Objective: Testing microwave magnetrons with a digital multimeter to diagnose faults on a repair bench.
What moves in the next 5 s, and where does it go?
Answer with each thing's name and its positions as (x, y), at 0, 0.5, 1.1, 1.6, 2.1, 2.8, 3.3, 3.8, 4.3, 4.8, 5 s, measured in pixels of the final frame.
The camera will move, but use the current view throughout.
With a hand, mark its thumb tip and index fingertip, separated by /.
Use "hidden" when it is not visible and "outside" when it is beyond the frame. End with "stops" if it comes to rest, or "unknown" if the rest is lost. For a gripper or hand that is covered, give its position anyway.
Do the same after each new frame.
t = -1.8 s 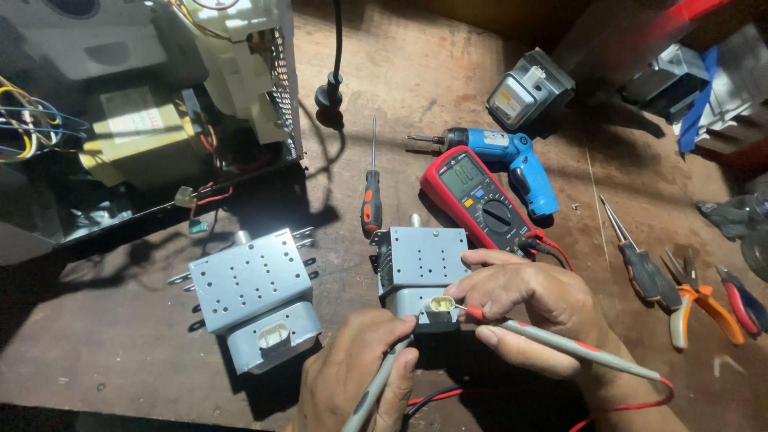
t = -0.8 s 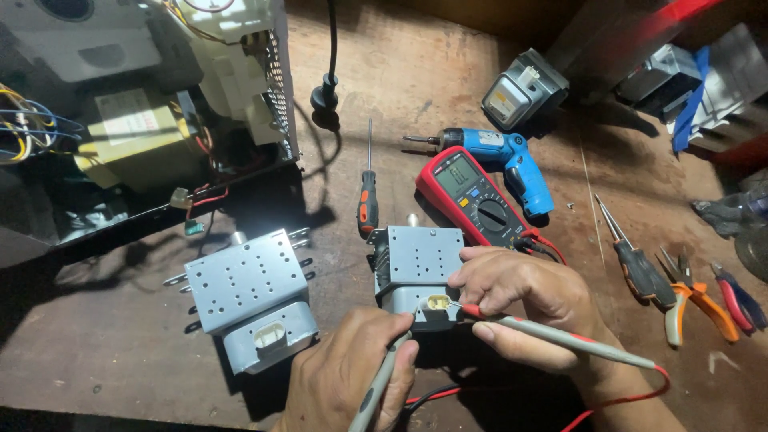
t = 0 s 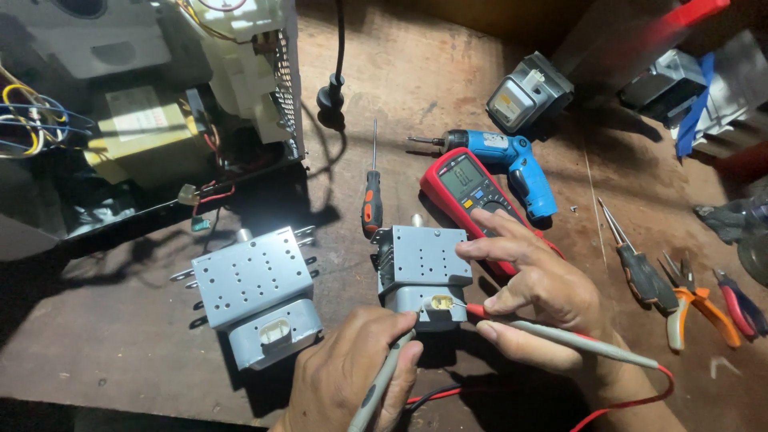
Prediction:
red and gray test probe: (557, 336) (557, 333) (558, 334) (558, 327) (556, 336) (556, 335) (555, 335) (550, 336) (589, 294) (582, 253) (539, 245)
black and gray test probe: (380, 382) (366, 379) (365, 375) (369, 373) (370, 372) (369, 373) (368, 372) (368, 371) (373, 376) (374, 384) (373, 387)
left hand: (413, 342)/(407, 319) (415, 348)/(419, 310) (415, 339)/(420, 306) (416, 340)/(420, 308) (417, 341)/(420, 308) (417, 339)/(421, 308) (416, 338)/(420, 306) (414, 340)/(419, 305) (413, 352)/(418, 308) (411, 357)/(421, 312) (414, 358)/(422, 313)
right hand: (480, 324)/(494, 316) (482, 325)/(494, 316) (484, 325)/(496, 316) (483, 316)/(494, 312) (479, 316)/(489, 315) (479, 317)/(489, 314) (478, 316)/(489, 312) (476, 312)/(487, 308) (526, 265)/(543, 252) (531, 214)/(533, 198) (504, 222)/(508, 198)

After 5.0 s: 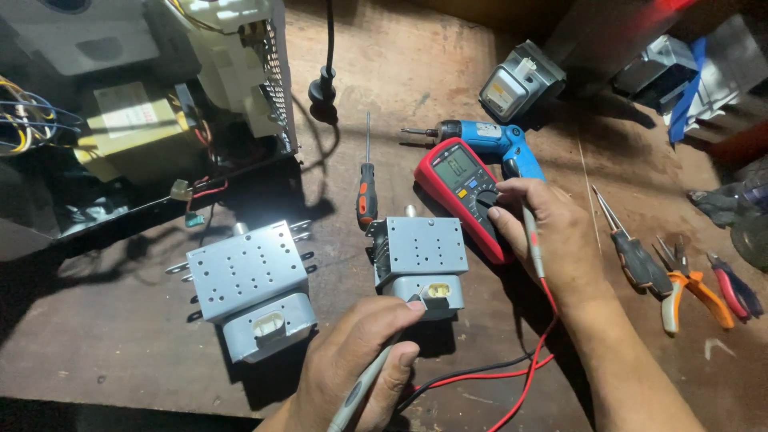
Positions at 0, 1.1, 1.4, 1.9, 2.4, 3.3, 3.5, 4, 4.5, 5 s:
red and gray test probe: (532, 234) (507, 232) (518, 224) (512, 232) (506, 233) (508, 233) (530, 243) (572, 246) (502, 242) (482, 244)
black and gray test probe: (366, 378) (357, 383) (354, 384) (355, 384) (353, 385) (349, 385) (350, 382) (354, 373) (351, 376) (349, 379)
left hand: (406, 348)/(414, 303) (399, 350)/(410, 308) (397, 350)/(408, 308) (396, 351)/(408, 309) (397, 351)/(407, 309) (395, 346)/(403, 304) (392, 342)/(401, 299) stops
right hand: (497, 212)/(500, 188) (484, 204)/(486, 196) (489, 204)/(497, 183) (489, 209)/(489, 189) (487, 209)/(480, 191) (488, 204)/(484, 187) (499, 205)/(489, 189) (548, 210)/(518, 199) (470, 251)/(465, 194) (460, 228)/(459, 196)

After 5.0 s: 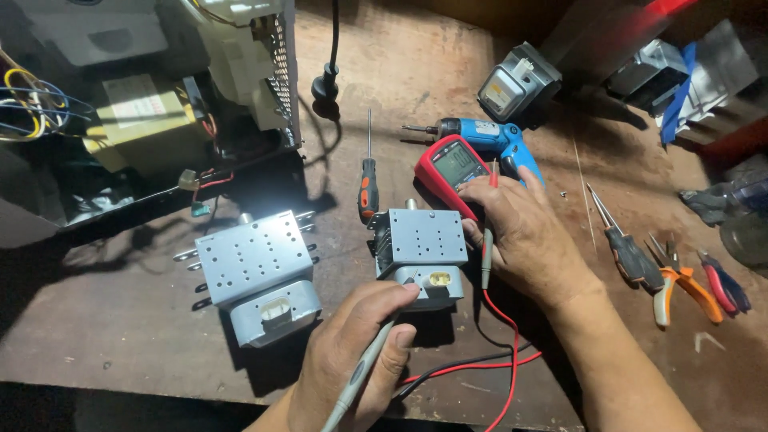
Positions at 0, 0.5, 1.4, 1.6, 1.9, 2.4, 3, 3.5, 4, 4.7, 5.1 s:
red and gray test probe: (487, 240) (586, 266) (560, 296) (561, 297) (561, 296) (558, 304) (558, 306) (559, 307) (558, 307) (558, 292) (563, 341)
black and gray test probe: (362, 366) (365, 355) (366, 348) (367, 347) (367, 346) (368, 348) (368, 349) (367, 347) (367, 347) (364, 346) (358, 423)
left hand: (403, 330)/(410, 287) (404, 331)/(394, 287) (415, 322)/(411, 287) (415, 323)/(411, 287) (415, 321)/(411, 287) (414, 320)/(411, 286) (414, 318)/(410, 286) (416, 319)/(411, 286) (415, 319)/(410, 286) (411, 323)/(410, 284) outside/(353, 413)
right hand: (466, 224)/(465, 193) (528, 239)/(502, 229) (493, 290)/(487, 282) (496, 291)/(489, 282) (494, 290)/(487, 281) (487, 292)/(484, 284) (487, 292)/(484, 286) (485, 293)/(484, 285) (485, 294)/(484, 286) (490, 289)/(486, 280) (520, 350)/(513, 314)

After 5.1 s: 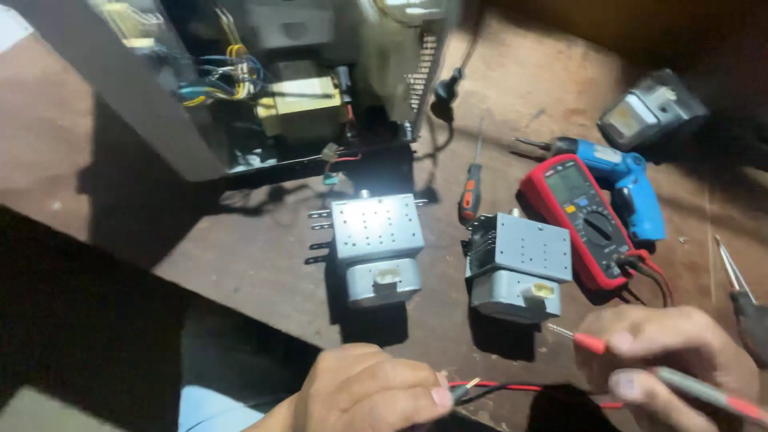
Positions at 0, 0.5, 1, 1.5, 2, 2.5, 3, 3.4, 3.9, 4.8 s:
red and gray test probe: (678, 382) (516, 332) (499, 311) (493, 312) (491, 317) (471, 324) (470, 325) (470, 326) (471, 326) (488, 318)
black and gray test probe: (450, 396) (284, 349) (278, 344) (278, 339) (284, 337) (299, 322) (301, 321) (300, 322) (299, 323) (287, 342)
left hand: (434, 425)/(444, 386) (326, 331)/(342, 290) (324, 329)/(344, 290) (324, 322)/(344, 284) (329, 319)/(345, 287) (336, 308)/(343, 290) (332, 308)/(337, 288) (333, 307)/(340, 289) (335, 302)/(340, 288) (342, 311)/(347, 288)
right hand: (621, 379)/(620, 341) (499, 336)/(481, 296) (491, 317)/(465, 285) (487, 315)/(460, 284) (478, 321)/(454, 290) (454, 330)/(434, 302) (451, 331)/(430, 301) (451, 332)/(430, 301) (452, 332)/(430, 300) (487, 327)/(460, 295)

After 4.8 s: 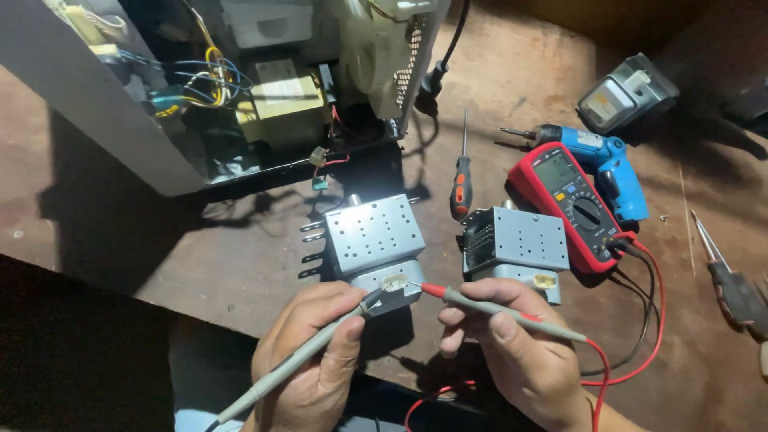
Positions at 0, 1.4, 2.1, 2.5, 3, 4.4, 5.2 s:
red and gray test probe: (499, 312) (491, 338) (508, 345) (509, 338) (502, 326) (523, 333) (603, 374)
black and gray test probe: (301, 356) (311, 335) (300, 350) (302, 352) (298, 358) (300, 341) (472, 346)
left hand: (356, 319)/(356, 295) (344, 307)/(347, 294) (355, 323)/(356, 292) (356, 326)/(357, 293) (350, 338)/(355, 295) (338, 315)/(339, 296) (522, 329)/(521, 288)
right hand: (500, 321)/(468, 291) (472, 337)/(457, 304) (489, 351)/(473, 313) (491, 344)/(474, 305) (496, 336)/(469, 306) (521, 351)/(486, 314) (599, 381)/(588, 342)

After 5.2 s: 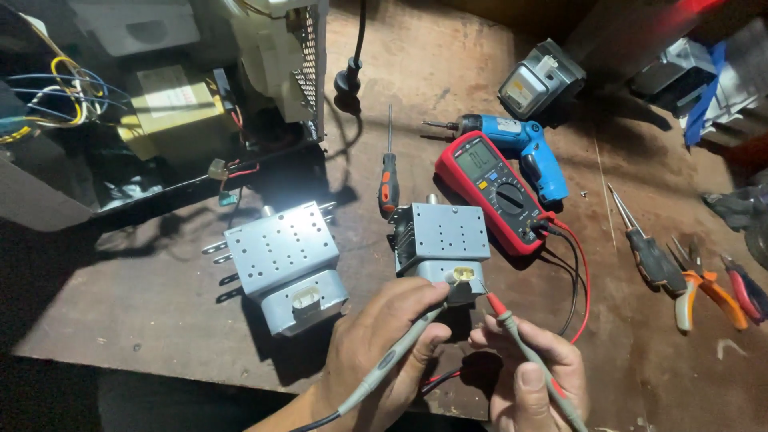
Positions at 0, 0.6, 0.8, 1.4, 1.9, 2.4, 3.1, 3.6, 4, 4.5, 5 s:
red and gray test probe: (534, 358) (534, 362) (532, 365) (526, 364) (523, 365) (524, 365) (524, 364) (524, 364) (523, 363) (525, 369) (523, 371)
black and gray test probe: (394, 355) (393, 351) (393, 352) (388, 349) (387, 349) (390, 345) (393, 347) (403, 356) (420, 370) (416, 364) (396, 356)
left hand: (440, 330)/(440, 287) (437, 318)/(440, 284) (437, 318)/(439, 283) (435, 316)/(435, 283) (436, 323)/(440, 286) (437, 329)/(443, 290) (445, 334)/(449, 291) (451, 323)/(452, 287) (465, 324)/(461, 291) (466, 321)/(461, 289) (448, 337)/(453, 299)
right hand: (529, 366)/(521, 327) (529, 361)/(523, 335) (524, 367)/(519, 338) (515, 366)/(511, 338) (509, 364)/(507, 336) (510, 363)/(508, 335) (510, 363)/(507, 334) (508, 360)/(506, 332) (510, 361)/(505, 331) (513, 369)/(509, 342) (511, 369)/(505, 342)

